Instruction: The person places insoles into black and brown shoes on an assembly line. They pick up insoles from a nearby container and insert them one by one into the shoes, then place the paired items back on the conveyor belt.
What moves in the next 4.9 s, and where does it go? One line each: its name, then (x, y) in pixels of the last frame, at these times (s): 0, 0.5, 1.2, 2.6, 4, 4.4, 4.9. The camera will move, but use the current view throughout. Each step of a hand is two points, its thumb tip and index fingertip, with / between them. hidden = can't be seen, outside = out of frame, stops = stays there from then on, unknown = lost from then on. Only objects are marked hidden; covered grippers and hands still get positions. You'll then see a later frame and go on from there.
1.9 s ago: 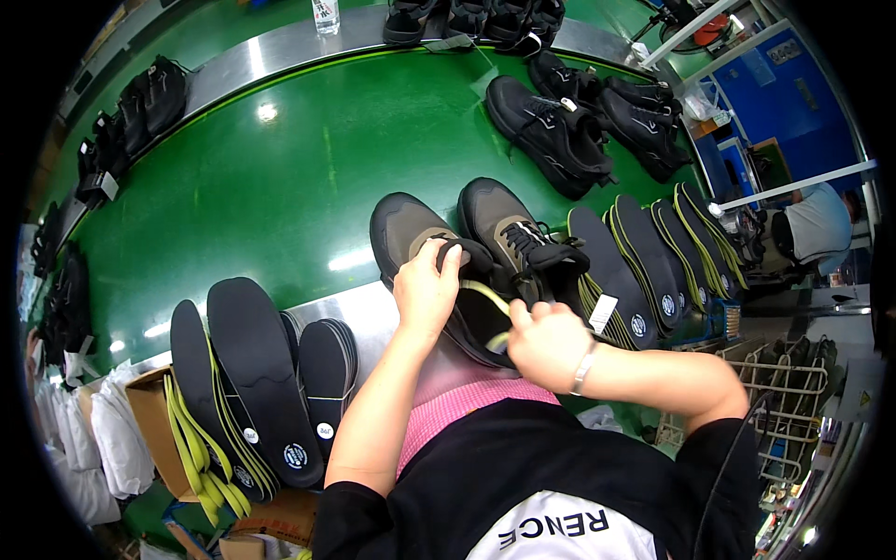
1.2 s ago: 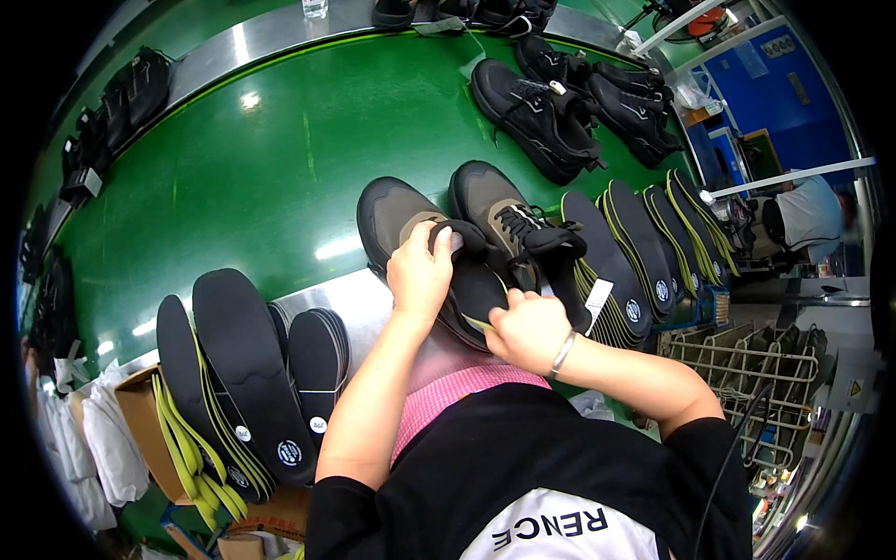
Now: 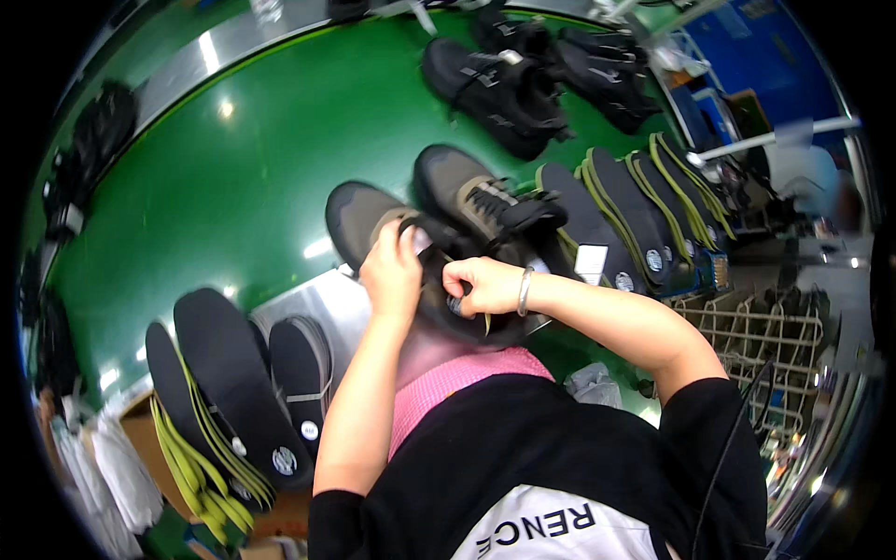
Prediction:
brown and black shoe: (406, 256) (419, 267) (432, 256) stops
brown and black shoe: (493, 217) (493, 217) (492, 223) (504, 226) (521, 224) (523, 223) (535, 214)
black insole with yellow underside: (455, 291) (632, 159) (622, 215) stops
left hand: (408, 229)/(399, 223) (407, 245)/(400, 235) (485, 214)/(468, 168) (509, 203)/(493, 175) (519, 199)/(505, 172) (522, 198)/(505, 170) (529, 193)/(515, 164)
right hand: (465, 310)/(459, 297) (680, 242)/(680, 229) (503, 204)/(496, 191) (512, 188)/(501, 192) (521, 197)/(511, 192) (524, 197)/(514, 190) (531, 189)/(521, 182)

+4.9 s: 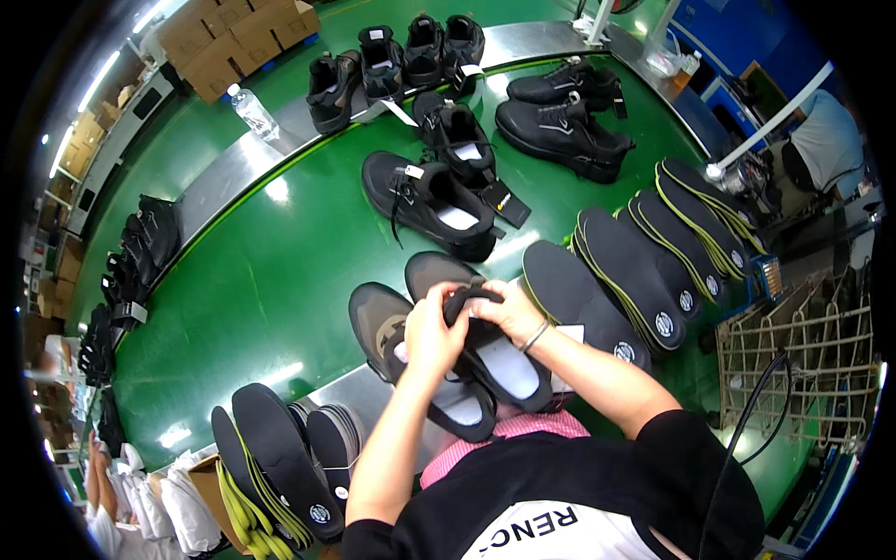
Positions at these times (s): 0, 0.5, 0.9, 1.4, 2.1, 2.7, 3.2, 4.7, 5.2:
brown and black shoe: (410, 358) (410, 358) (410, 358) (410, 358) (410, 358) (410, 358) (410, 358) (335, 388) (326, 392)
brown and black shoe: (479, 330) (415, 356) stops
black insole with yellow underside: hidden (343, 537) (363, 522) (354, 529) (260, 508) (336, 437) (368, 484) (370, 406) (374, 412)
black insole with yellow underside: hidden hidden (368, 484) (355, 492) (493, 365) (417, 398) stops
left hand: (466, 314)/(449, 288) (427, 494)/(416, 491) (403, 512)/(398, 524) (387, 514)/(383, 530) (318, 547)/(304, 512) (434, 452)/(424, 424) (319, 380)/(305, 364) (349, 374)/(339, 365) (360, 394)/(347, 381)
right hand: (472, 307)/(470, 296) (503, 312)/(489, 282) (433, 509)/(429, 499) (389, 496)/(371, 479) (571, 450)/(578, 419) (456, 420)/(457, 396) (464, 485)/(467, 479) (416, 428)/(420, 421) (378, 407)/(375, 394)

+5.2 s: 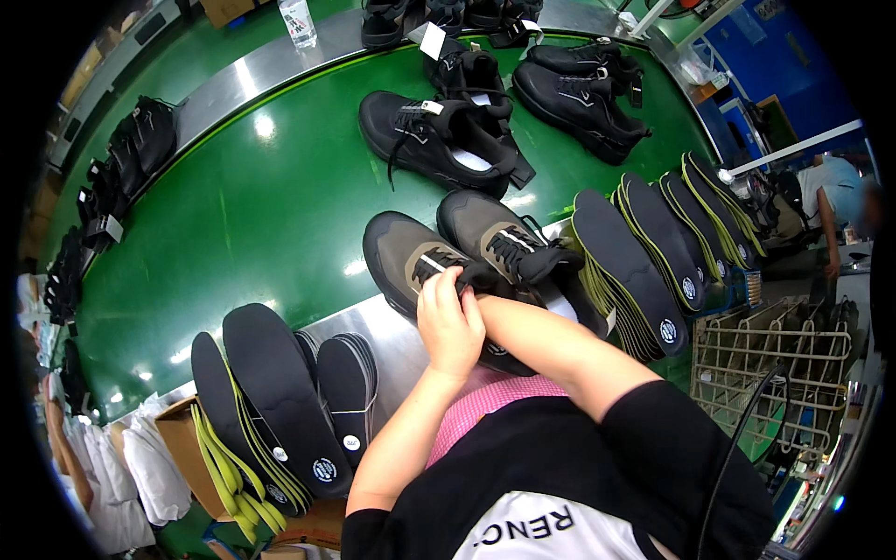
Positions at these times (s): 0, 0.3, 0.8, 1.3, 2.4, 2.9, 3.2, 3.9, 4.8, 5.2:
brown and black shoe: (431, 280) (444, 277) (448, 285) (502, 277) (502, 277) (502, 277) (502, 277) (490, 283) (238, 207) (215, 203)
brown and black shoe: (515, 259) (515, 259) (515, 259) (515, 259) (521, 263) (530, 265) (537, 263) (534, 273) (311, 140) (281, 181)
black sneaker: (437, 141) (437, 141) (437, 141) (437, 141) (437, 141) (437, 141) (437, 141) (437, 141) (437, 141) (409, 154)
black sneaker: (469, 84) (469, 84) (469, 84) (469, 84) (469, 84) (469, 84) (469, 84) (469, 84) (469, 84) (449, 79)
black insole with yellow underside: (627, 269) (627, 269) (627, 269) (628, 263) (587, 307) (562, 293) (563, 290) (571, 302) hidden hidden
left hand: (465, 291)/(456, 271) (465, 305)/(463, 282) (453, 300)/(452, 276) (537, 306)/(528, 255) (547, 237)/(539, 236) (555, 240)/(546, 237) (560, 239)/(552, 236) (547, 330)/(488, 280) (244, 168)/(203, 139) (265, 194)/(227, 195)
right hand: (447, 324)/(439, 310) (445, 323)/(436, 309) (515, 388)/(499, 367) (620, 282)/(637, 255) (610, 361)/(626, 334) (575, 314)/(574, 309) (582, 320)/(577, 311) (600, 352)/(593, 338) (507, 148)/(506, 126) (451, 155)/(456, 123)

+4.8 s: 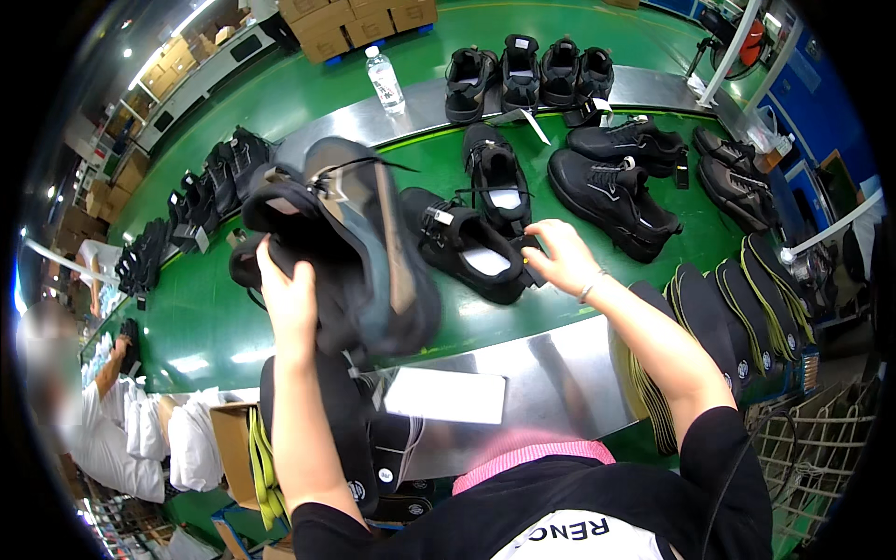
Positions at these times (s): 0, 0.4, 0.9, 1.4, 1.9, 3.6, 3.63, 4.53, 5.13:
brown and black shoe: (301, 287) (289, 263) (281, 270) stops
brown and black shoe: (357, 245) (347, 253) (326, 252) stops
black sneaker: (462, 245) (454, 246) (508, 327) (521, 352) (516, 359) (529, 357) (529, 357) (512, 354) (513, 358)
black sneaker: (497, 179) (490, 178) (563, 280) (582, 350) (582, 350) (582, 350) (582, 350) (609, 345) (609, 348)
left hand: (303, 266)/(273, 235) (332, 262)/(301, 257) (502, 349)/(483, 320) (514, 366)/(510, 337) (513, 342)/(499, 314) (534, 340)/(511, 315) (535, 340)/(512, 315) (531, 360)/(511, 327) (604, 331)/(591, 304)
right hand: (528, 254)/(531, 231) (491, 248)/(500, 216) (553, 361)/(574, 359) (539, 383)/(537, 328) (524, 325)/(520, 320) (536, 331)/(531, 318) (537, 331)/(531, 318) (622, 341)/(617, 291) (620, 321)/(614, 325)

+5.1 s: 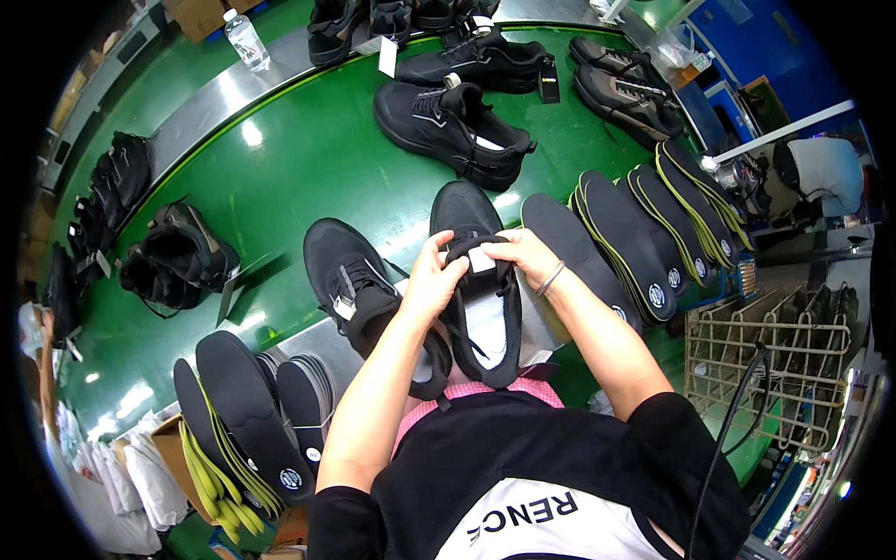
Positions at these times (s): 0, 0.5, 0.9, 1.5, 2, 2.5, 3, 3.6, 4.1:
black sneaker: (476, 280) (480, 279) (490, 275) (414, 343) (414, 343) (414, 343) (414, 343) (414, 343) (406, 315)
black insole with yellow underside: hidden hidden hidden hidden (348, 449) (341, 492) (274, 520) (584, 286) (508, 426)
black insole with yellow underside: hidden hidden hidden (303, 516) (321, 486) (333, 517) (197, 436) (312, 362) (306, 342)
left hand: (467, 262)/(451, 233) (479, 268)/(460, 236) (485, 264)/(465, 233) (421, 454)/(399, 443) (356, 463)/(353, 490) (362, 520)/(354, 513) (392, 535)/(360, 497) (338, 401)/(295, 386) (422, 348)/(402, 290)
right hand: (485, 247)/(481, 252) (486, 249)/(484, 255) (495, 254)/(492, 253) (477, 297)/(462, 266) (379, 456)/(377, 438) (392, 483)/(386, 474) (367, 550)/(305, 510) (565, 321)/(564, 292) (475, 402)/(481, 413)

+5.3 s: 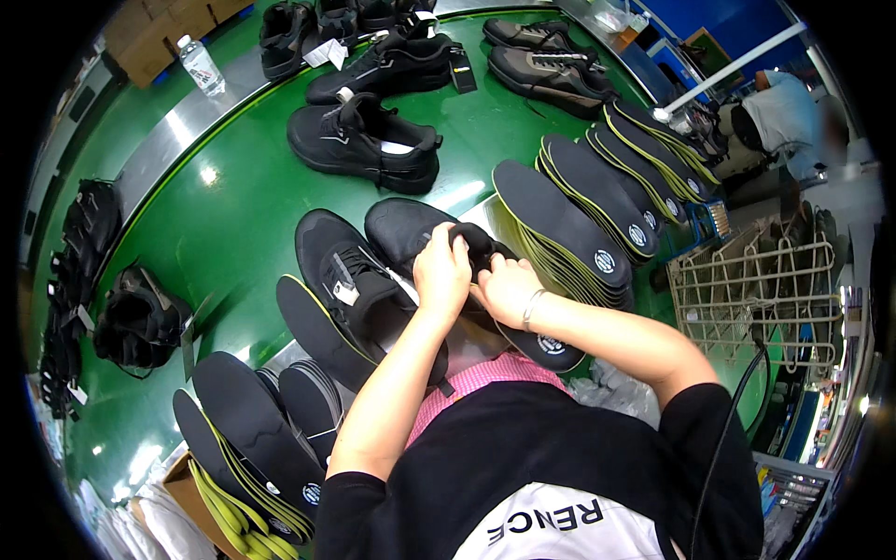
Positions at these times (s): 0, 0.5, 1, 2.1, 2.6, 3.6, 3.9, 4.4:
black sneaker: (441, 259) (443, 257) (442, 259) (469, 253) (453, 245) stops
black insole with yellow underside: (511, 319) (505, 284) (483, 275) (508, 282) hidden hidden hidden hidden
black insole with yellow underside: (322, 333) (322, 333) (322, 333) (333, 335) (331, 364) (513, 315) (423, 301) (453, 305)
left hand: (460, 237)/(453, 226) (462, 237)/(455, 227) (465, 238)/(457, 227) (359, 355)/(322, 359) (364, 382)/(332, 379) (375, 291)/(360, 273) (376, 277)/(364, 268) (379, 278)/(370, 276)
right hand: (478, 298)/(489, 280) (531, 318)/(543, 308) (497, 291)/(496, 284) (535, 320)/(530, 299) (488, 318)/(484, 306) (548, 336)/(555, 324) (439, 324)/(444, 312) (473, 357)/(479, 309)

